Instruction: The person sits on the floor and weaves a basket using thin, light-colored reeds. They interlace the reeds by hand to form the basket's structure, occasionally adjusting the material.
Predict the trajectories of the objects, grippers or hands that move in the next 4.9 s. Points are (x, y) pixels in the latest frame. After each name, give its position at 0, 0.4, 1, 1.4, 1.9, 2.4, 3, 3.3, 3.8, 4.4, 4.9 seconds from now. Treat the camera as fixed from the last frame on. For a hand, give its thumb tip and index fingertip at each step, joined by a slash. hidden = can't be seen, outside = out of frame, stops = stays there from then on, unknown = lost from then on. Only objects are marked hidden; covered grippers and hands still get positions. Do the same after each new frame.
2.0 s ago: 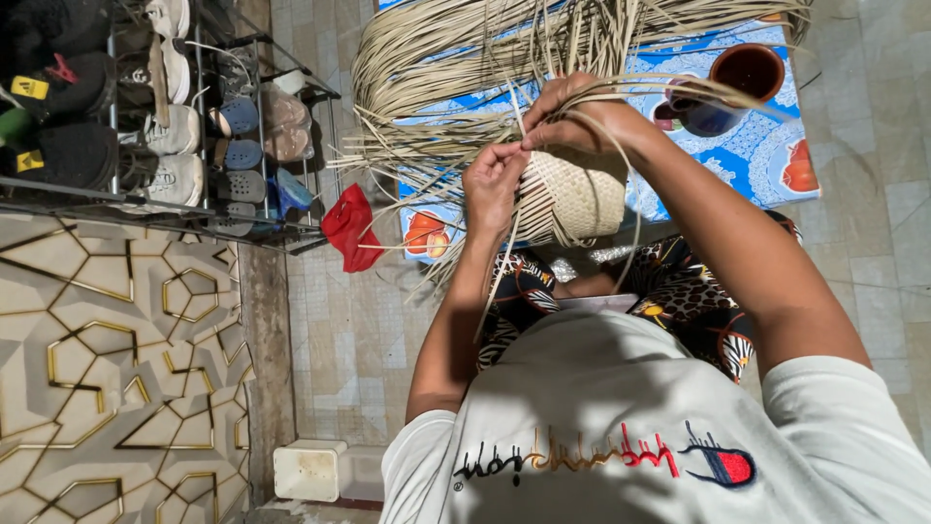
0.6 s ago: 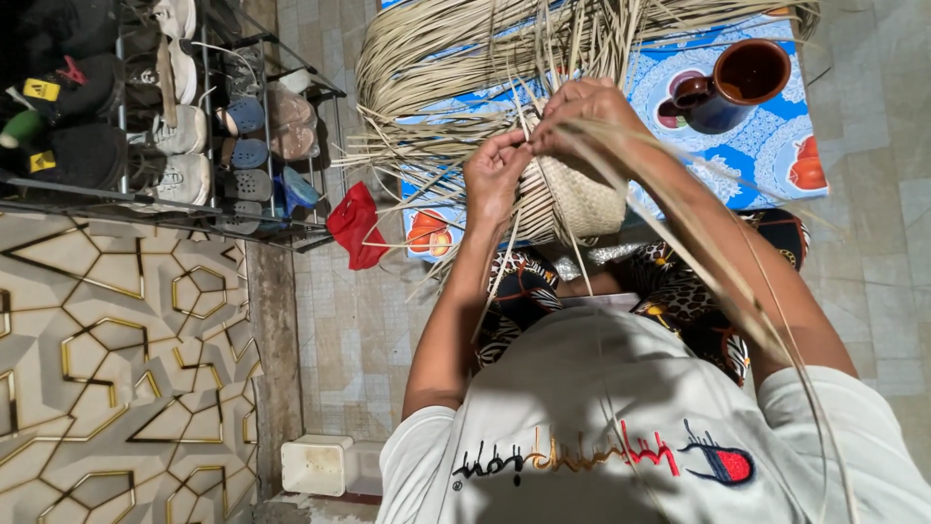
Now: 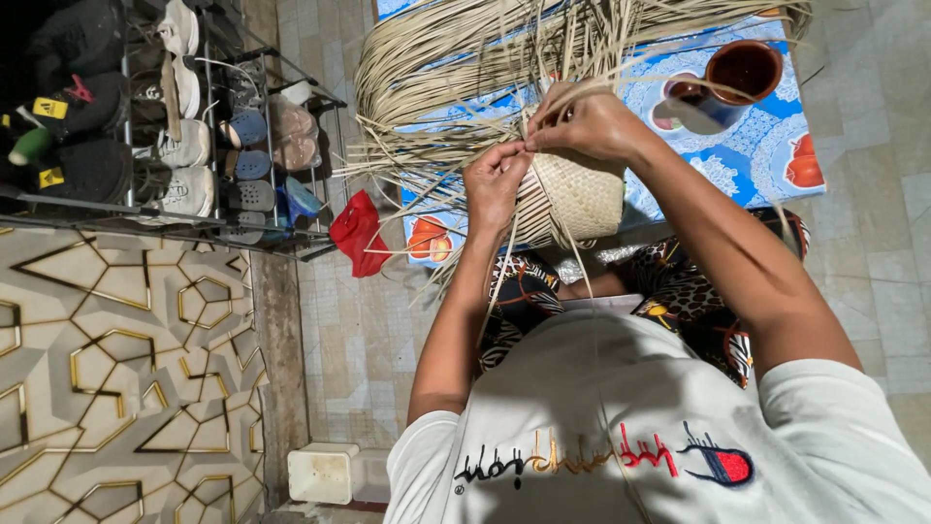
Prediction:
partly woven reed basket: (573, 192) (569, 193) (569, 184) (566, 186) (566, 184) (566, 185) (561, 185) (559, 184) (559, 183) (553, 180) (552, 174)
left hand: (530, 154)/(528, 144) (528, 150)/(525, 140) (528, 150)/(519, 135) (530, 149)/(522, 133) (527, 143)/(522, 135) (527, 144)/(521, 139) (524, 147)/(519, 140) (521, 145)/(516, 139) (528, 142)/(514, 138) (522, 139)/(511, 136) (523, 133)/(505, 136)
right hand: (525, 144)/(533, 136) (539, 172)/(545, 168) (526, 131)/(528, 124) (534, 136)/(533, 128) (549, 160)/(568, 148) (522, 134)/(521, 128) (505, 115)/(513, 110) (546, 168)/(565, 163) (513, 114)/(510, 110) (536, 116)/(544, 115) (526, 182)/(526, 170)

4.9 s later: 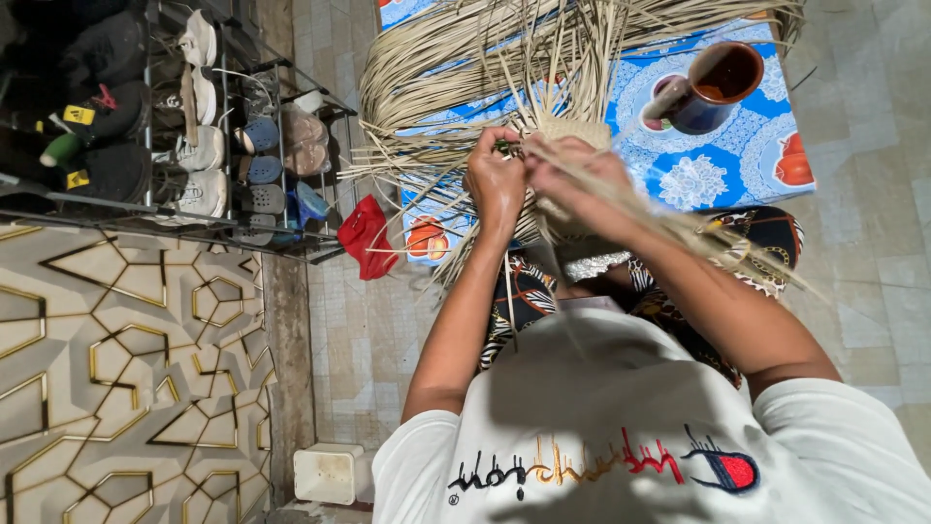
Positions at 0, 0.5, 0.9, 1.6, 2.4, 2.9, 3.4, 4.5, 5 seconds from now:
partly woven reed basket: (561, 179) (567, 171) (568, 176) (575, 180) (573, 178) (573, 182) (584, 185) (565, 181) (564, 179)
left hand: (533, 139)/(515, 142) (544, 132)/(503, 120) (552, 140)/(518, 134) (516, 143)/(527, 131) (256, 129)/(259, 145) (226, 106)/(187, 106) (533, 129)/(554, 113) (511, 155)/(519, 150) (517, 162)/(519, 160)

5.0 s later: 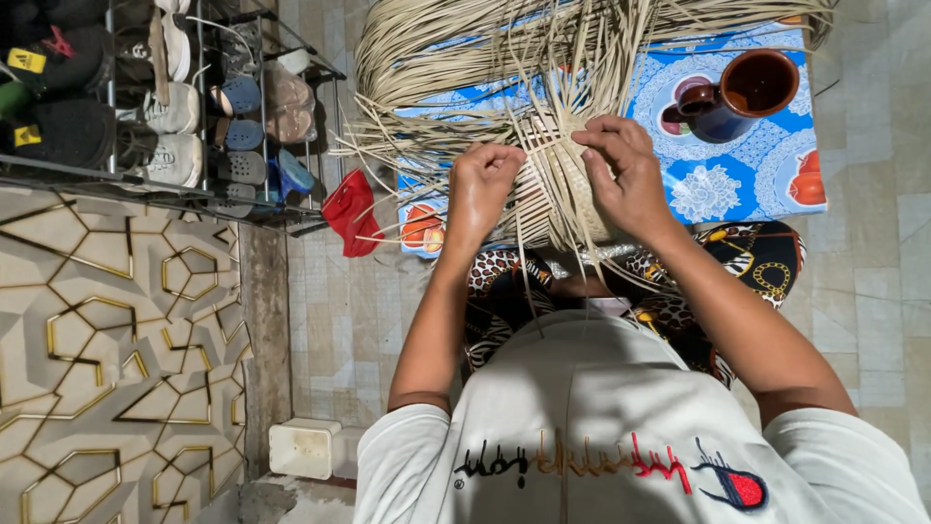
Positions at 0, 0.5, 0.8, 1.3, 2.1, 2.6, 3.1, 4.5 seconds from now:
left hand: (521, 161)/(523, 159) (526, 163)/(526, 156) (529, 159)/(528, 153) (534, 162)/(532, 152) (539, 153)/(536, 146) (540, 151)/(537, 143) (535, 147)/(531, 144) (539, 134)/(531, 127)
right hand: (588, 154)/(576, 139) (614, 237)/(601, 142) (576, 212)/(575, 140) (546, 135)/(549, 134) (564, 184)/(552, 175) (545, 98)/(538, 96) (553, 166)/(566, 154) (541, 121)/(549, 119)

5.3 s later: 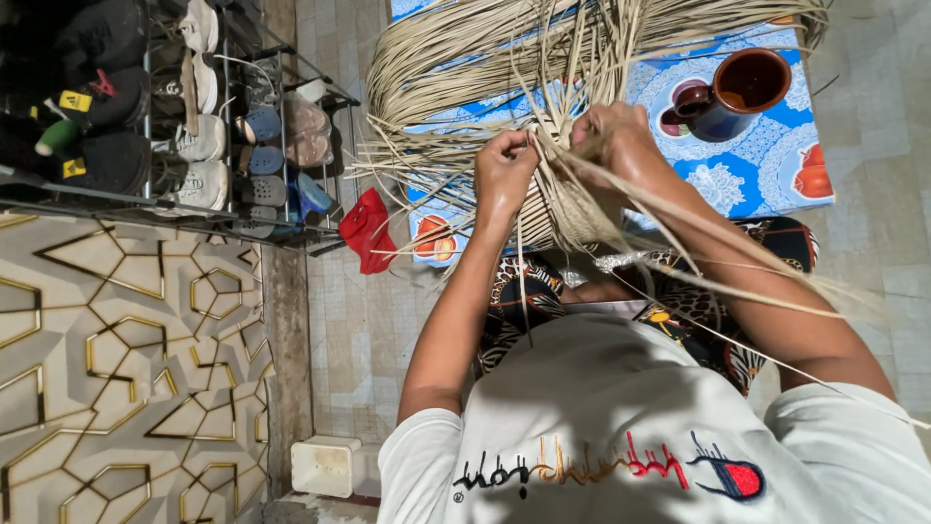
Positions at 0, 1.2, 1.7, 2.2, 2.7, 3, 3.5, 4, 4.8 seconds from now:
partly woven reed basket: (573, 188) (573, 191) (569, 190) (558, 194) (551, 190) (557, 185) (561, 188) (565, 196) (569, 198)
left hand: (540, 143)/(540, 138) (545, 146)/(538, 142) (546, 146)/(532, 141) (528, 146)/(517, 144) (509, 145)/(503, 131) (532, 144)/(517, 131) (554, 153)/(500, 131) (556, 162)/(511, 120) (523, 142)/(476, 124)
right hand: (572, 150)/(575, 163) (564, 138)/(560, 142) (527, 110)/(536, 114) (529, 127)/(535, 129) (531, 176)/(495, 104) (469, 108)/(470, 119) (551, 137)/(543, 142) (550, 143)/(540, 141) (379, 164)/(296, 85)

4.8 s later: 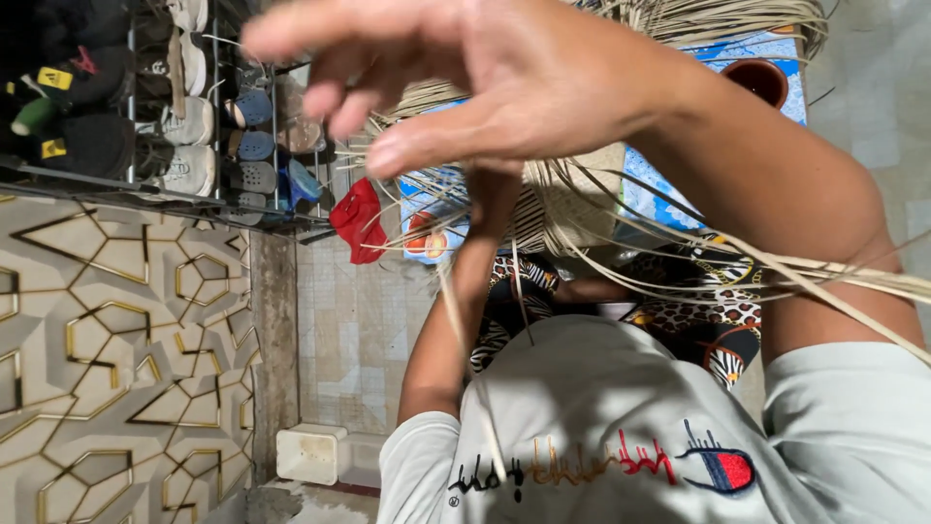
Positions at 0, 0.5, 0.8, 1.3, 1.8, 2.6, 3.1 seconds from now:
partly woven reed basket: (570, 191) (576, 190) (582, 193) (579, 202) (592, 205) stops
left hand: (526, 132)/(479, 112) (518, 154)/(521, 136) (537, 152)/(535, 151) (531, 161)/(528, 156) (541, 169)/(538, 167) (548, 168)/(542, 163) (548, 174)/(540, 175)
right hand: (388, 148)/(302, 60) (609, 179)/(597, 140) (592, 197)/(592, 141) (562, 189)/(554, 143) (555, 174)/(555, 143) (564, 181)/(562, 181) (543, 67)/(554, 40)

